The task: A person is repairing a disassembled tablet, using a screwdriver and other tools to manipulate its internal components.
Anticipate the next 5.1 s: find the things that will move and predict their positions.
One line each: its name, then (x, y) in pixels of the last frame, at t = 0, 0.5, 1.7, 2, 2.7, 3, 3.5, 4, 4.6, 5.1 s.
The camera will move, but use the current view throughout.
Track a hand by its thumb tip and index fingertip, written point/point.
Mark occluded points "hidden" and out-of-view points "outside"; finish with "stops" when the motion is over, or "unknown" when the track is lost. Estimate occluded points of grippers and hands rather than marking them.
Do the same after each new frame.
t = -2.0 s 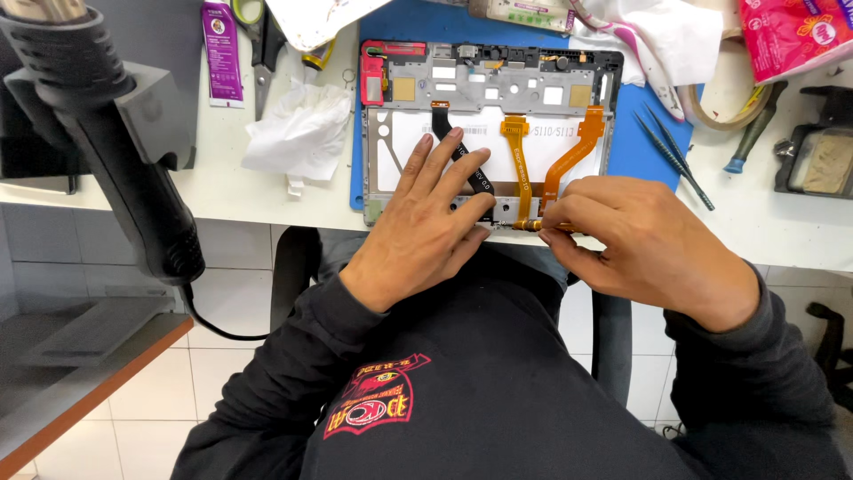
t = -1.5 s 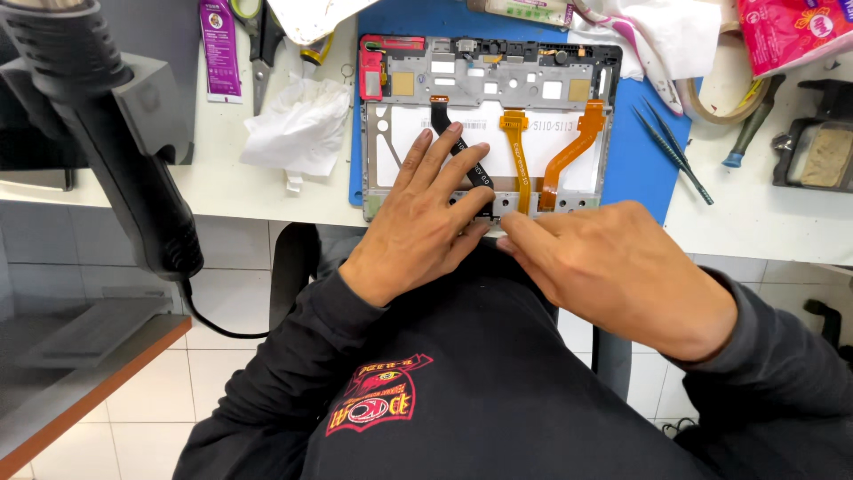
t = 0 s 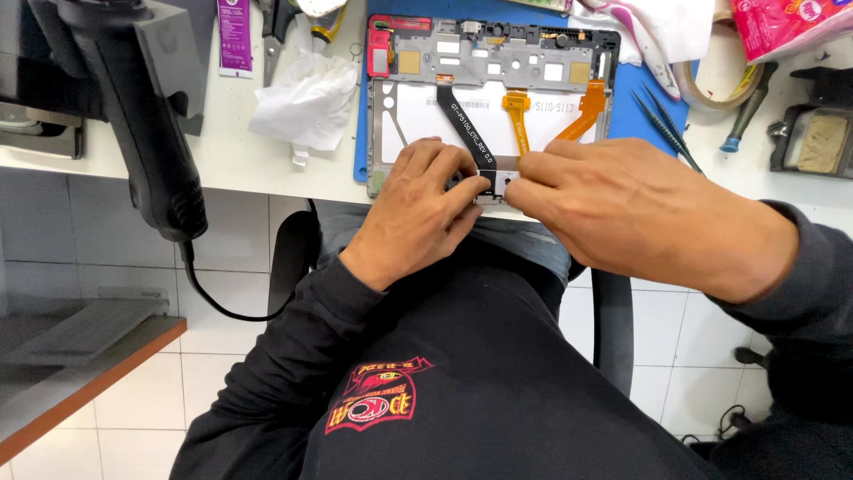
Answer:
gold precision screwdriver: (549, 181) hidden (547, 184) (565, 170) (579, 142) (584, 78) (546, 64) (537, 73) stops
left hand: (474, 203)/(479, 186) (472, 211)/(480, 184) (472, 209)/(480, 183) (476, 205)/(480, 181) (480, 178)/(483, 168) (458, 171)/(451, 156) (466, 195)/(460, 182) (481, 189)/(482, 199) (488, 199)/(470, 213) (485, 192)/(478, 219)
right hand: (557, 208)/(559, 213) (528, 220)/(559, 211) (560, 190)/(570, 184) (580, 177)/(574, 167) (596, 142)/(574, 131) (613, 80)/(596, 70) (578, 62)/(554, 49) (566, 73)/(545, 64) stops

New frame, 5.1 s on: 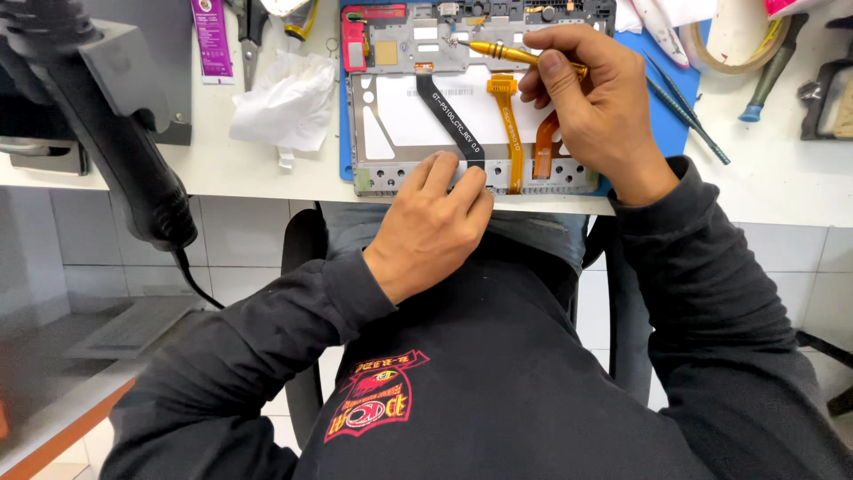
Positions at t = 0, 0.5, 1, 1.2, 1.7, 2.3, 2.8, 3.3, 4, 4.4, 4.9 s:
gold precision screwdriver: (517, 56) (516, 57) (516, 58) (518, 54) (521, 53) (530, 56) (520, 58) (525, 56) (536, 112) (541, 110) (543, 113)
left hand: (468, 184)/(464, 211) (469, 189)/(469, 216) (454, 183)/(446, 184) (437, 191)/(431, 191) (436, 188)/(436, 192) (443, 184)/(436, 197) (431, 180)/(428, 204) (430, 176)/(429, 209) (462, 178)/(459, 205) (462, 192)/(468, 219) (468, 199)/(477, 224)
right hand: (544, 53)/(526, 42) (544, 55)/(527, 44) (544, 55)/(526, 45) (548, 52)/(530, 41) (550, 48)/(536, 67) (546, 43)/(536, 79) (548, 54)/(532, 42) (558, 54)/(538, 43) (568, 116)/(548, 106) (573, 113)/(554, 101) (573, 117)/(557, 104)

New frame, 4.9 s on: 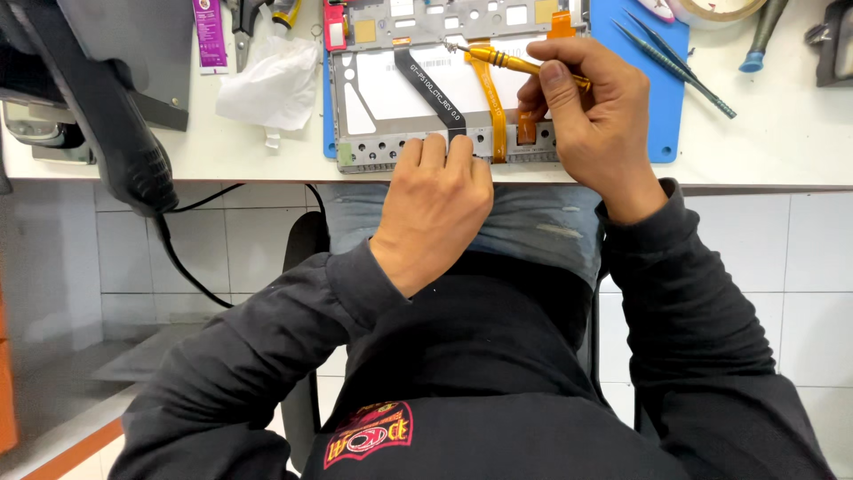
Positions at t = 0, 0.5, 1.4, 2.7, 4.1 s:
gold precision screwdriver: (517, 64) (514, 63) (517, 65) (609, 61) hidden
left hand: (451, 169)/(462, 195) (447, 167)/(459, 195) (449, 146)/(443, 171) (455, 147)/(449, 121) (394, 125)/(420, 75)
right hand: (548, 63)/(531, 55) (550, 61)/(532, 54) (550, 63)/(532, 57) (614, 74)/(625, 66) outside

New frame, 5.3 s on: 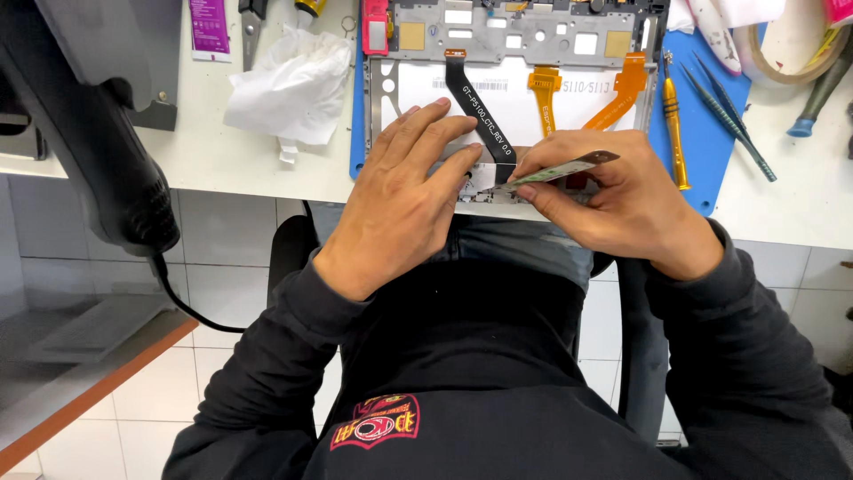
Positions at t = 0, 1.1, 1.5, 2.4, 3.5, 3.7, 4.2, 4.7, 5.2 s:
flat metal pry tool with label: (553, 172) (538, 129) (564, 176) (552, 199) (510, 265) (511, 264) (599, 245) (644, 197) (637, 208)
left hand: (451, 172)/(475, 154) (451, 169)/(474, 153) (455, 175)/(476, 155) (457, 172)/(474, 156) (454, 175)/(477, 157) (452, 175)/(475, 159) (475, 203)/(483, 146) (471, 206)/(461, 147) (460, 188)/(456, 138)
right hand: (519, 184)/(516, 177) (513, 161)/(505, 148) (522, 185)/(518, 180) (518, 203)/(508, 198) (486, 238)/(486, 246) (489, 232)/(486, 243) (557, 210)/(542, 201) (613, 156)/(601, 134) (615, 175)/(603, 147)

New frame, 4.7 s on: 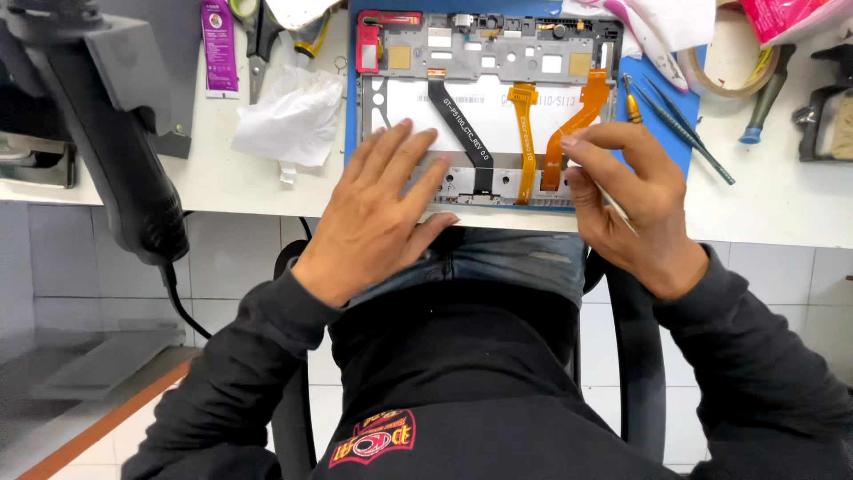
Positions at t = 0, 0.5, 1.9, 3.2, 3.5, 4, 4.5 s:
flat metal pry tool with label: (606, 197) (603, 209) (815, 59) (732, 67) (728, 72) (701, 143) (675, 159)
opened tablet chassis: (486, 111) (486, 111) (527, 65) (517, 67) (518, 73) stops
black ribbon flex cable: (462, 129) (462, 129) (492, 38) (485, 41) (485, 46) stops
left hand: (455, 212)/(445, 159) (446, 200)/(441, 154) (487, 89)/(440, 79) (494, 90)/(435, 84) (493, 95)/(438, 89) (492, 96)/(436, 93) (492, 99)/(435, 98)
right hand: (578, 163)/(565, 144) (581, 181)/(570, 157) (699, 71)/(693, 26) (617, 108)/(590, 78) (615, 114)/(588, 84) (603, 144)/(580, 110) (582, 138)/(568, 107)

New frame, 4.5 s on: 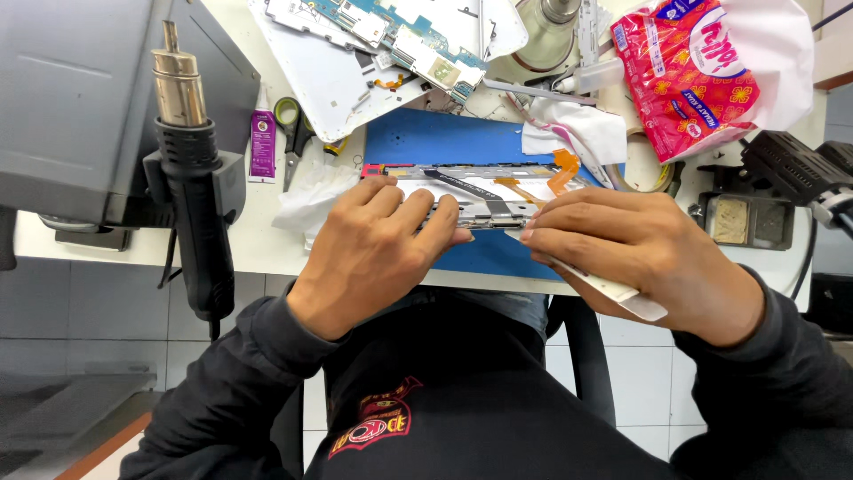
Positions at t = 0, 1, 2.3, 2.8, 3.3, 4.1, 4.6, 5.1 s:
flat metal pry tool with label: (586, 276) (545, 314) (540, 296) (570, 296) (546, 305) (576, 309) (557, 323) (566, 299)
opened tablet chassis: (493, 196) (491, 201) (496, 191) (497, 191) (496, 194) (494, 199) (490, 200) (474, 207)
black ribbon flex cable: (469, 189) (467, 194) (471, 188) (471, 186) (470, 193) (469, 198) (468, 203) (379, 111)
left hand: (474, 225)/(435, 219) (476, 233)/(436, 227) (480, 225)/(436, 220) (482, 224)/(436, 221) (482, 238)/(445, 214) (478, 248)/(444, 224) (473, 259)/(454, 227) (467, 267)/(450, 235)
right hand: (532, 256)/(522, 241) (525, 267)/(513, 256) (516, 249)/(516, 254) (529, 266)/(524, 251) (515, 261)/(518, 256) (538, 285)/(529, 271) (530, 291)/(519, 280) (546, 265)/(528, 258)

